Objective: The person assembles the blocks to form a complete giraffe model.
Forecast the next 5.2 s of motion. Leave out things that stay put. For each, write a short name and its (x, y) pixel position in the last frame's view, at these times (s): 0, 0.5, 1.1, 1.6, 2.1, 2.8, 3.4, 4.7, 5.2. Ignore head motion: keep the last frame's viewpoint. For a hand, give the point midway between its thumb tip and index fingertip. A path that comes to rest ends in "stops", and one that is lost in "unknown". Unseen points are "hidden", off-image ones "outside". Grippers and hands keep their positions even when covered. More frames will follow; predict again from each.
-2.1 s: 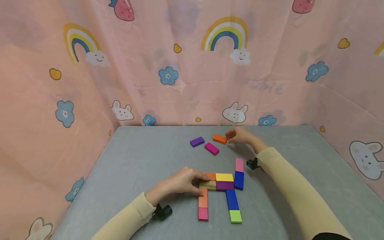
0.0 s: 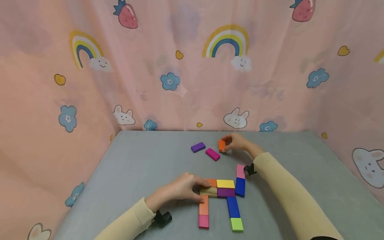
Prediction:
orange rectangular block: (222, 146) (229, 145) (239, 150) (242, 156) (240, 158) stops
right hand: (227, 145) (234, 143) (243, 150) (246, 155) (244, 157) (245, 156) (246, 156) (224, 150) (220, 156)

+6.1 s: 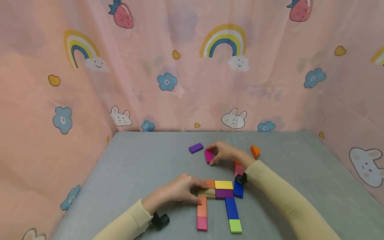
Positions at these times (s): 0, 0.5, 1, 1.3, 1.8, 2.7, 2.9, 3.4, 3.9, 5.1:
magenta rectangular block: (209, 157) (222, 148) (234, 145) (238, 147) stops
small red square block: (266, 173) (266, 173) (266, 173) (266, 173) (266, 173) (266, 173) (266, 173) (266, 173) (266, 173) (260, 165)
right hand: (212, 155) (225, 147) (238, 143) (241, 145) (242, 147) (243, 144) (248, 143) (267, 155) (277, 166) (266, 164)

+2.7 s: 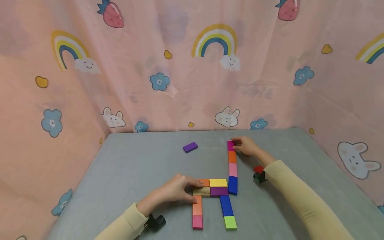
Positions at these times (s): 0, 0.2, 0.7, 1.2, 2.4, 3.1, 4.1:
small red square block: (259, 169) (259, 169) (259, 169) (259, 169) (253, 162) (239, 141) (233, 139)
right hand: (237, 142) (241, 141) (260, 153) (269, 163) (259, 162) (244, 142) (238, 138)

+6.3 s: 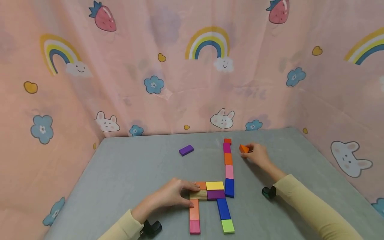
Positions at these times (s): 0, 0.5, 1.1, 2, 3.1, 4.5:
orange triangular block: (244, 149) (244, 150) (243, 144) (239, 142) stops
right hand: (248, 150) (251, 150) (250, 143) (245, 140) (241, 146) unknown

